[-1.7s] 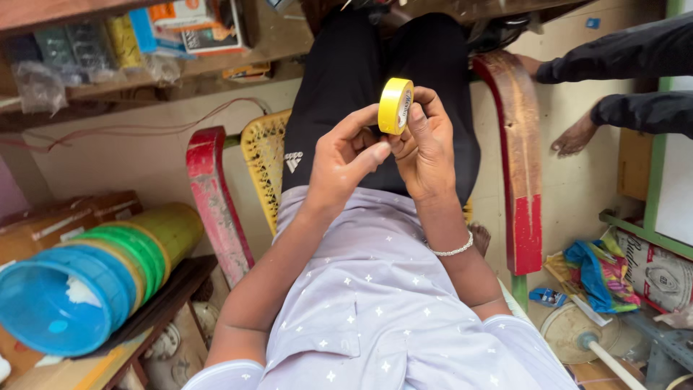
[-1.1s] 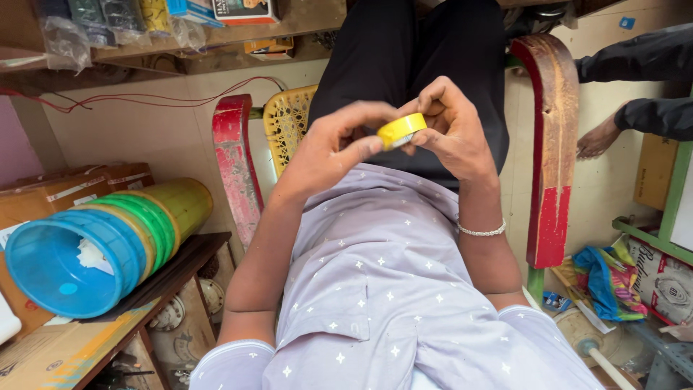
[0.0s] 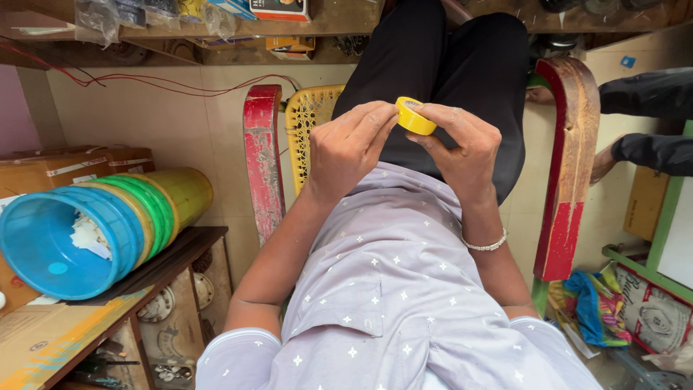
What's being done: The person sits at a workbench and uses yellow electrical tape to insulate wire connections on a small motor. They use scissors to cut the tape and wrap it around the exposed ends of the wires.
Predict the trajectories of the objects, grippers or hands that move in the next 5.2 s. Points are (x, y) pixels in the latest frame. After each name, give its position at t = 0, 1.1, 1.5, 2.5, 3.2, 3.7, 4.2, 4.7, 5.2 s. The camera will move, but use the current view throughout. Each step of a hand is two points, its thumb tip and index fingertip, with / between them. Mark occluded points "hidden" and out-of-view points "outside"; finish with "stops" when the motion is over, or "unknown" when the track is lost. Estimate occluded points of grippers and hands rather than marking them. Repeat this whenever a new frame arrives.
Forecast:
yellow electrical tape roll: (415, 116) (410, 122) (413, 116) (403, 123) (389, 139) (388, 139) (518, 102) (521, 105) (520, 109)
left hand: (395, 117)/(390, 107) (387, 125)/(386, 116) (384, 122)/(384, 109) (351, 92)/(357, 90) (386, 130)/(383, 124) (339, 111)/(347, 117) (382, 128)/(385, 135) (392, 140)/(392, 140) (375, 131)/(376, 127)
right hand: (406, 132)/(421, 106) (402, 136)/(411, 117) (402, 129)/(417, 112) (395, 139)/(410, 116) (379, 159)/(380, 145) (390, 159)/(388, 154) (546, 117)/(521, 108) (542, 132)/(525, 108) (530, 121)/(516, 109)

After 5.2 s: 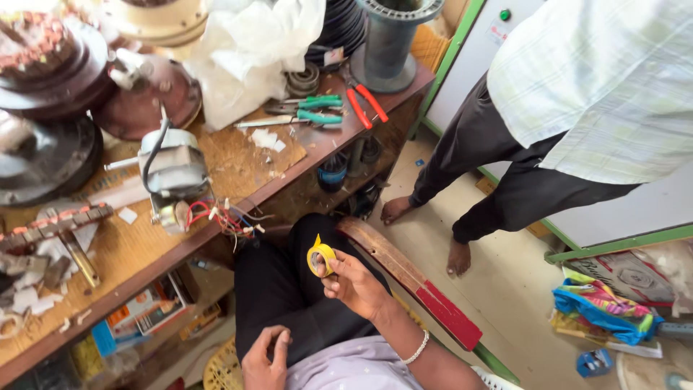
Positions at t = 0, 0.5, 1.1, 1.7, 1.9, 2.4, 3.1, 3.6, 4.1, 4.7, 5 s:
yellow electrical tape roll: (321, 259) (322, 256) (328, 252) (332, 247) (329, 246) (343, 254) (298, 214) (296, 222) (296, 227) (302, 204) (278, 193)
bundle of colored motor wires: (232, 220) (232, 220) (232, 220) (232, 220) (232, 220) (232, 220) (232, 220) (252, 227) (231, 230) (218, 230) (213, 222)
left hand: (283, 332)/(283, 328) (284, 328)/(287, 325) (285, 328)/(288, 326) (287, 327)/(289, 325) (289, 325)/(291, 322) (301, 335)/(301, 331) (300, 339)/(304, 338) (284, 340)/(287, 338) (272, 238)/(264, 221) (257, 240)/(259, 231) (255, 223)/(248, 215)
right hand: (330, 259)/(320, 260) (330, 255)/(322, 256) (338, 249)/(329, 251) (340, 247)/(331, 249) (337, 248)/(330, 248) (351, 255)/(341, 252) (296, 229)/(293, 216) (290, 234)/(291, 222) (285, 243)/(291, 225) (278, 232)/(289, 207) (260, 222)/(266, 197)

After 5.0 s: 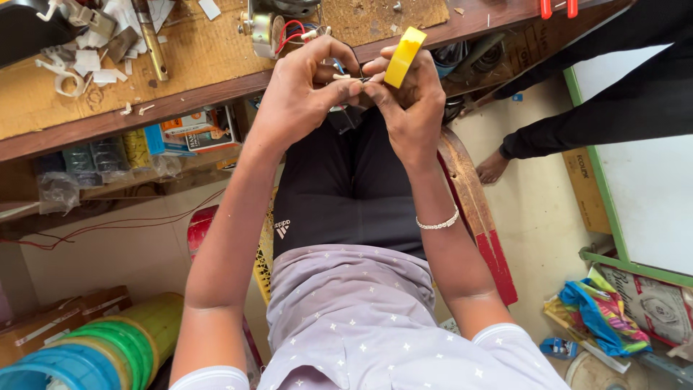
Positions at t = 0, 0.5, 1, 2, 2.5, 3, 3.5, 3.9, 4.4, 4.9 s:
yellow electrical tape roll: (404, 57) (405, 68) (407, 58) (372, 70) (390, 54) (385, 74) (383, 107) (380, 103) (373, 110) (385, 118)
bundle of colored motor wires: (336, 52) (301, 31) (326, 28) (290, 36) (380, 10) (351, 11) (330, 43) (331, 43) (351, 20) (360, 32)
left hand: (360, 83)/(355, 68) (363, 93)/(356, 89) (362, 90)/(363, 64) (358, 91)/(358, 80) (379, 81)/(389, 68) (373, 74)/(379, 54) (373, 86)/(378, 78) (367, 79)/(379, 78) (357, 94)/(360, 87) (378, 88)/(374, 78)
right hand: (364, 84)/(386, 55) (369, 91)/(387, 71) (377, 78)/(392, 62) (370, 87)/(367, 77) (390, 73)/(386, 59) (382, 101)/(381, 83) (383, 123)/(377, 116) (380, 122)/(378, 110) (377, 125)/(372, 112) (394, 128)/(378, 121)

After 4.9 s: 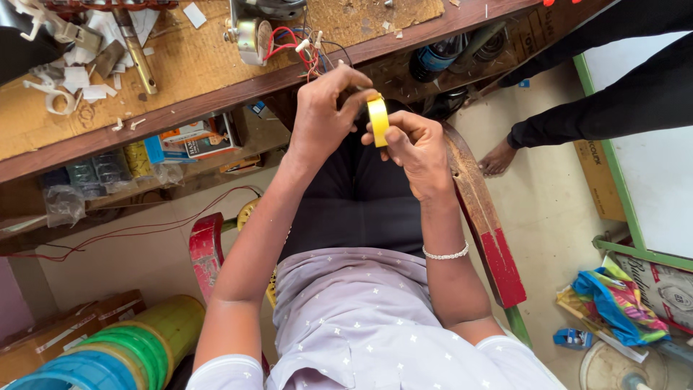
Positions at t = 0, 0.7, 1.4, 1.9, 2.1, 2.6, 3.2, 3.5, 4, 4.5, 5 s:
yellow electrical tape roll: (378, 121) (375, 93) (352, 114) (374, 63) (372, 64) (361, 82) (377, 119) (376, 64) (347, 79) (350, 82) (377, 103)
bundle of colored motor wires: (319, 56) (317, 60) (304, 54) (315, 54) (312, 51) (310, 53) (310, 54) (312, 58) (305, 50) (284, 42) (313, 54)
left hand: (369, 89)/(364, 80) (362, 108)/(360, 65) (341, 86)/(342, 72) (357, 105)/(355, 92) (356, 92)/(337, 71) (348, 95)/(351, 73) (356, 87)/(360, 73) (353, 100)/(356, 91) (332, 82)/(330, 65) (328, 57)/(327, 46) (351, 90)/(363, 72)
right hand: (387, 132)/(372, 123) (378, 117)/(378, 99) (347, 144)/(350, 127) (374, 94)/(366, 71) (368, 93)/(369, 69) (356, 100)/(364, 84) (394, 131)/(376, 118) (363, 112)/(364, 69) (354, 96)/(355, 75) (337, 114)/(347, 90) (378, 132)/(368, 108)

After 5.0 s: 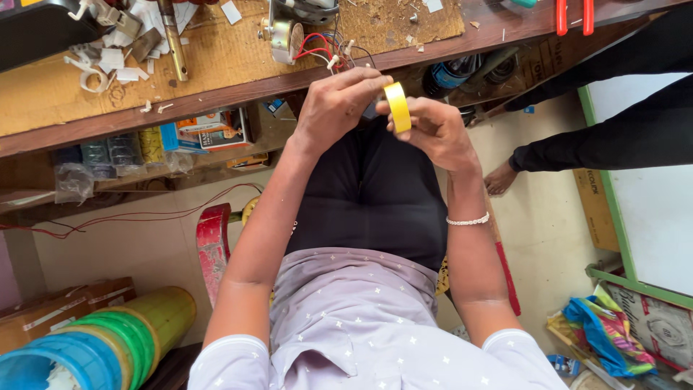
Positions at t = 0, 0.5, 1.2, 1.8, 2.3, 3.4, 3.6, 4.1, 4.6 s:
yellow electrical tape roll: (397, 107) (401, 79) (365, 95) (356, 86) (362, 113) (362, 105) (360, 112) (365, 125) (364, 118)
steel scissors: hidden hidden outside outside outside (489, 56) (443, 123) (423, 140) (432, 139)
bundle of colored motor wires: (342, 56) (342, 61) (337, 51) (352, 53) (335, 48) (339, 53) (337, 57) (341, 64) (341, 77)
left hand: (373, 94)/(388, 77) (383, 111)/(377, 96) (356, 72)/(358, 61) (347, 71)/(354, 60) (362, 94)/(362, 83) (364, 111)/(369, 97) (363, 114)/(381, 73) (372, 113)/(395, 99) (356, 130)/(358, 115)
right hand: (395, 136)/(389, 111) (393, 101)/(387, 81) (365, 114)/(367, 97) outside outside (492, 96)/(487, 71) (465, 166)/(467, 139) (452, 166)/(451, 138) (452, 184)/(451, 160)

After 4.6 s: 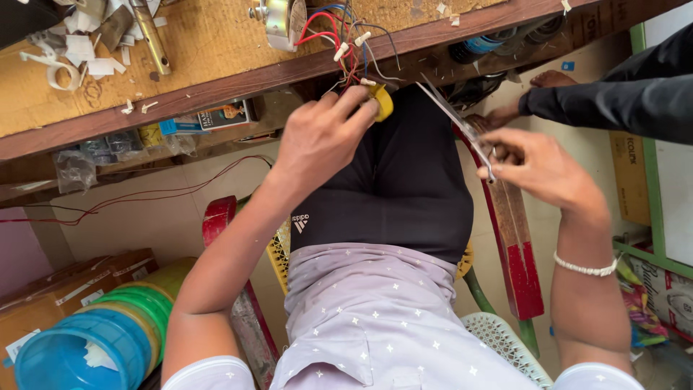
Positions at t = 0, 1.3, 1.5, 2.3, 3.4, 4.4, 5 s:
yellow electrical tape roll: (380, 103) (398, 131) (400, 124) hidden (377, 115) (391, 104) (385, 128)
steel scissors: (460, 122) (455, 97) (464, 101) (472, 98) (486, 94) (436, 135) (453, 133)
bundle of colored motor wires: (353, 52) (355, 64) (354, 60) (346, 66) (332, 52) (352, 40) (350, 45)
left hand: (371, 117)/(373, 100) (397, 115)/(421, 93) (404, 128)/(415, 100) (379, 111)/(375, 103) (367, 112)/(366, 95) (385, 104)/(376, 93) (373, 115)/(376, 105)
right hand: (480, 174)/(481, 145) (400, 142)/(417, 115) (400, 138)/(421, 115) (439, 156)/(445, 116) (452, 136)/(454, 116) (446, 181)/(450, 134) (483, 158)/(477, 129)

